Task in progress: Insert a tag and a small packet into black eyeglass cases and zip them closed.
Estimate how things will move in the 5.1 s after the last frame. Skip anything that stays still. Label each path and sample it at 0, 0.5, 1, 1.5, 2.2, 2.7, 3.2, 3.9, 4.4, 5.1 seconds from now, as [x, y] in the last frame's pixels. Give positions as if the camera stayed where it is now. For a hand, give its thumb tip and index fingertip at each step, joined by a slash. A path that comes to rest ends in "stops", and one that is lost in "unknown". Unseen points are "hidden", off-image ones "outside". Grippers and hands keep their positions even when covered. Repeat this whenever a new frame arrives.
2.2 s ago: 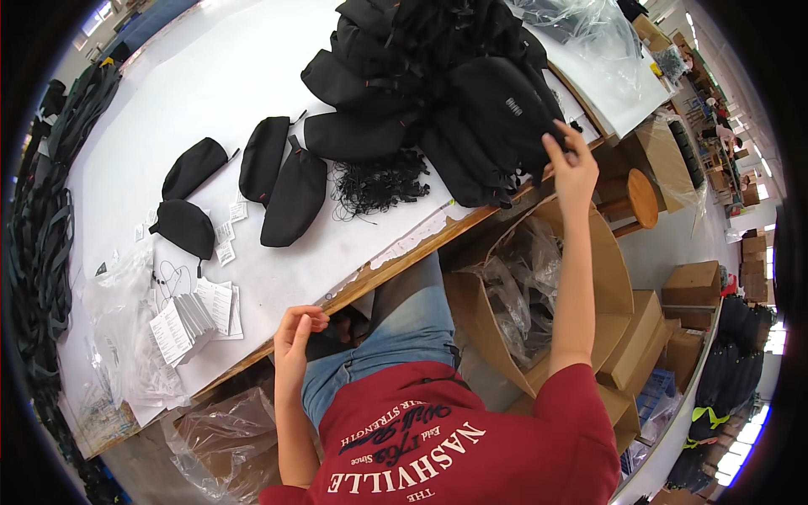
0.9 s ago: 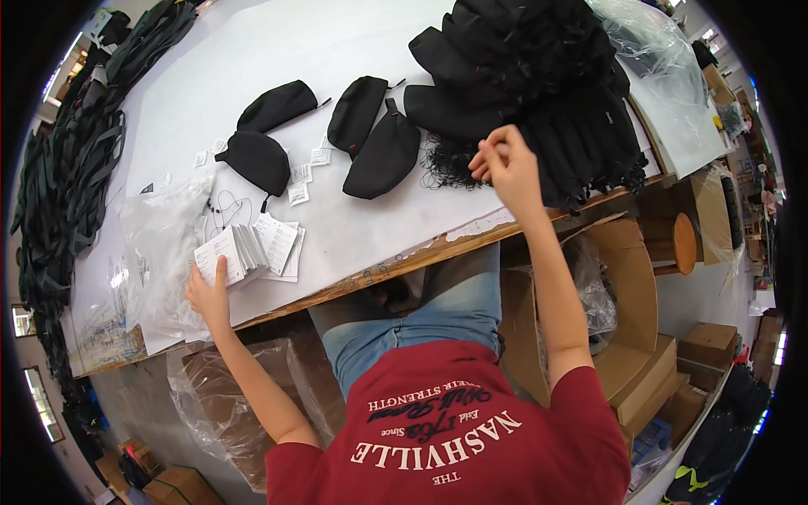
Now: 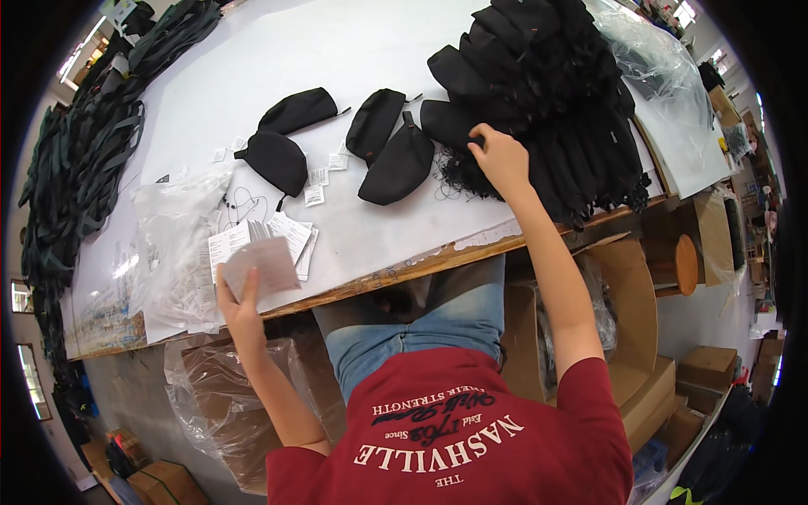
black zippered eyeglass case: [399, 165] [399, 165] [399, 165] [399, 165] [399, 165] [399, 165] [399, 165] [399, 165] [394, 159] [365, 245]
printed paper hang tag: [261, 269] [327, 304] [340, 292] [371, 273] [384, 269] [388, 277] [397, 286] [408, 305] [435, 279] [414, 314]
black tag string: hidden hidden [474, 110] [447, 139] [422, 246] [410, 256] [412, 268] [412, 288] [442, 268] [416, 305]
left hand: [246, 268]/[228, 257] [318, 293]/[309, 292] [341, 287]/[327, 268] [385, 282]/[376, 256] [397, 268]/[390, 253] [398, 278]/[394, 263] [406, 290]/[404, 277] [406, 288]/[404, 289] [364, 189]/[364, 170] [343, 292]/[334, 289]
right hand: [470, 145]/[475, 141] [452, 145]/[452, 144] [475, 101]/[479, 103] [455, 125]/[448, 129] [430, 243]/[431, 240] [413, 264]/[416, 262] [422, 277]/[424, 268] [419, 296]/[420, 293] [447, 276]/[448, 281] [425, 305]/[427, 304]

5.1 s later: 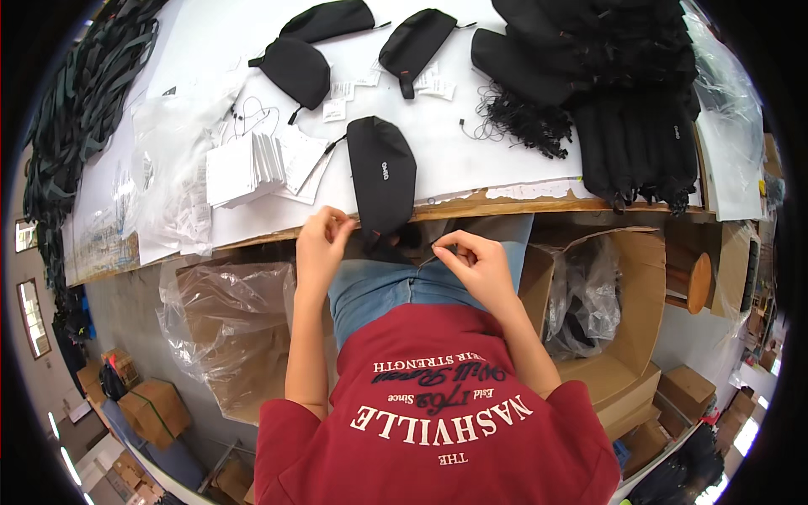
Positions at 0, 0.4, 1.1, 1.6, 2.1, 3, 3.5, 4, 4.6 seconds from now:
black zippered eyeglass case: [383, 173] [393, 180] [393, 182] [393, 182] [393, 182] [395, 170] [408, 222] [403, 241] [397, 218]
printed paper hang tag: [427, 263] [428, 257] [429, 244] [425, 248] [422, 250] hidden hidden hidden [447, 274]
black tag string: [429, 250] [407, 252] [424, 255] [426, 263] [426, 257] hidden hidden hidden hidden
left hand: [351, 222]/[341, 218] [398, 258]/[398, 243] [396, 255]/[394, 253] [417, 270]/[414, 267] [419, 269]/[415, 267] [427, 285]/[425, 267] [396, 247]/[408, 230] [392, 253]/[402, 245] [383, 240]/[378, 230]
right hand: [439, 251]/[442, 251] [417, 261]/[417, 255] [451, 254]/[447, 250] [435, 257]/[438, 257] [433, 253]/[438, 258] [406, 213]/[408, 186] [438, 231]/[434, 221] [429, 241]/[428, 234] [441, 260]/[432, 236]

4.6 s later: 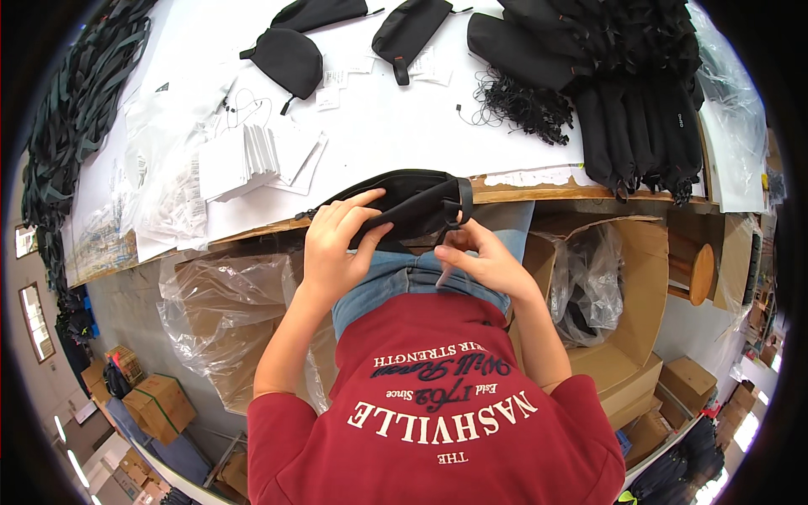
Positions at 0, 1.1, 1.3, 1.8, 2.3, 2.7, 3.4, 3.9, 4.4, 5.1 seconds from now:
black zippered eyeglass case: [394, 206] [423, 295] [421, 292] [424, 250] [433, 262] [421, 255] [428, 207] [428, 206] [397, 168] [389, 162]
printed paper hang tag: [447, 263] [482, 168] [465, 168] [453, 202] hidden hidden hidden [436, 217] [435, 189] hidden
small white packet: [328, 98] [328, 98] [328, 98] [328, 98] [328, 98] [325, 99] [349, 89] [427, 178] [410, 168] hidden
left hand: [381, 228]/[375, 219] [409, 330]/[403, 313] [406, 327]/[401, 311] [400, 276]/[395, 254] [421, 276]/[420, 259] [334, 102]/[328, 87] [346, 85]/[344, 84] [415, 178]/[419, 171] [374, 194]/[394, 167] [381, 190]/[402, 176]
right hand: [440, 248]/[431, 224] [500, 174]/[480, 194] [482, 175]/[469, 202] [470, 214]/[498, 232] [453, 272]/[458, 263] [455, 279]/[465, 269] [463, 244]/[468, 228] [457, 235]/[458, 219] [447, 216]/[446, 193] [448, 207]/[452, 198]

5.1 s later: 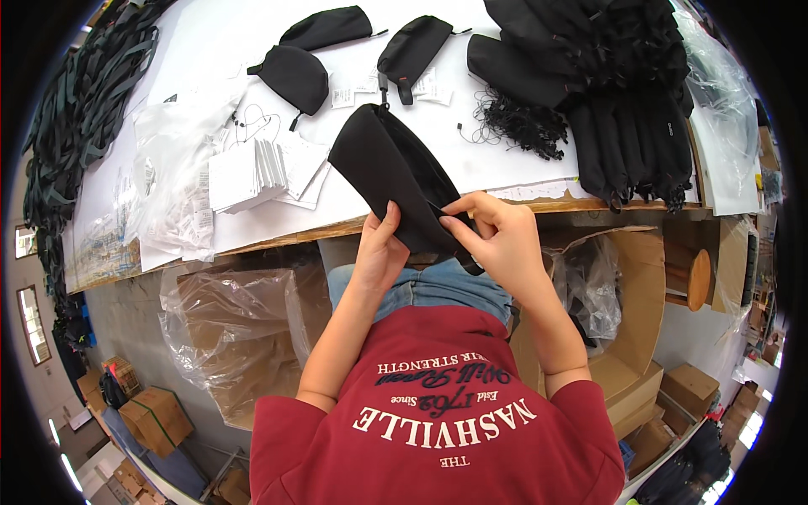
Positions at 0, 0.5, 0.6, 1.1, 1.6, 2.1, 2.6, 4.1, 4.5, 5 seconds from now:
black zippered eyeglass case: [396, 177] [378, 191] [373, 186] [381, 183] [388, 186] [441, 220] [401, 198] [429, 217] stops
left hand: [387, 205]/[407, 191] [387, 212]/[398, 195] [379, 208]/[396, 195] [391, 200]/[392, 184] [396, 203]/[395, 188] [440, 232]/[442, 215] [394, 201]/[411, 198] [427, 232]/[431, 215] stops
right hand: [451, 220]/[455, 212] [429, 230]/[429, 222] [423, 232]/[418, 222] [450, 219]/[443, 221] [465, 227]/[452, 204] [486, 174]/[491, 164] [439, 254]/[439, 246] outside outside outside

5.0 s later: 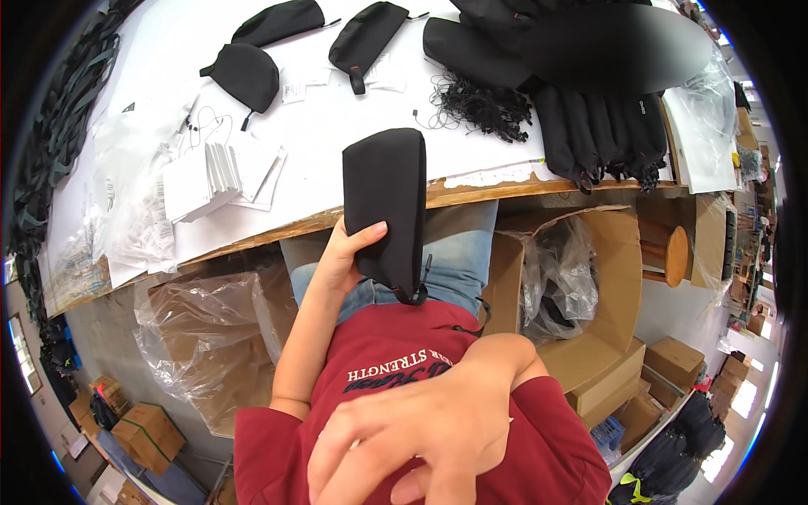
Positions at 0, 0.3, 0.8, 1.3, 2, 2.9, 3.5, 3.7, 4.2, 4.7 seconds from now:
black zippered eyeglass case: [386, 211] [391, 208] [386, 223] [383, 213] [379, 233] [401, 223] [583, 161] [651, 128] [651, 117] [643, 113]
left hand: [384, 226]/[387, 207] [382, 227]/[386, 207] [392, 239]/[389, 214] [393, 229]/[388, 206] [359, 227]/[348, 185] [372, 216]/[328, 163] [315, 205]/[298, 173] stops
right hand: outside [369, 497]/outside [484, 174]/[478, 130] [427, 231]/[445, 173] [449, 248]/[448, 198] [476, 213]/[469, 212] [602, 201]/[587, 194] [659, 163]/[665, 153] [634, 143]/[651, 140] [443, 126]/[446, 121]

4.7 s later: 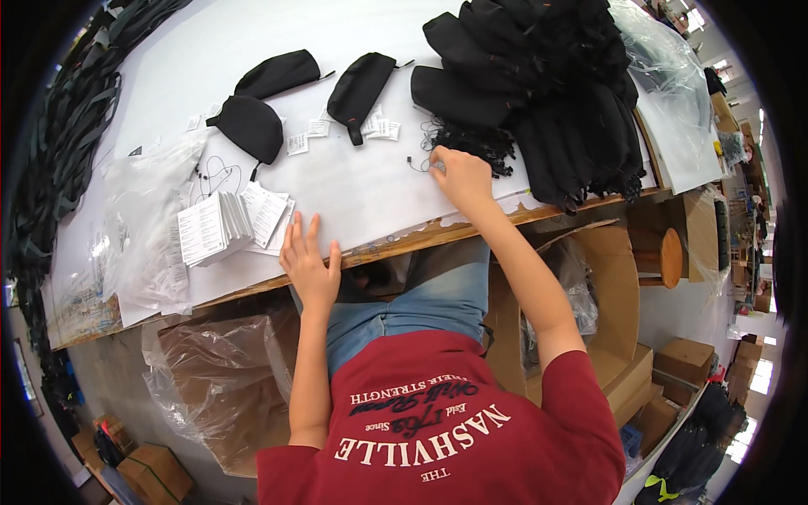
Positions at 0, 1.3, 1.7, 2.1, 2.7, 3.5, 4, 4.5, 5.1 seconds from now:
printed paper hang tag: [199, 231] [198, 228] [198, 238] [340, 269] [390, 291] [390, 296] [391, 292] [389, 311] [407, 276]
black tag string: [433, 164] [531, 46] [504, 121] [500, 178] [415, 266] [410, 274] [408, 267] [400, 284] [415, 256]
right hand: [433, 167]/[435, 162] [527, 61]/[530, 63] [512, 117]/[513, 107] [525, 158]/[536, 127] [419, 276]/[417, 254] [414, 282]/[414, 262] [411, 275]/[410, 257] [410, 283]/[415, 276] [413, 261]/[417, 266]

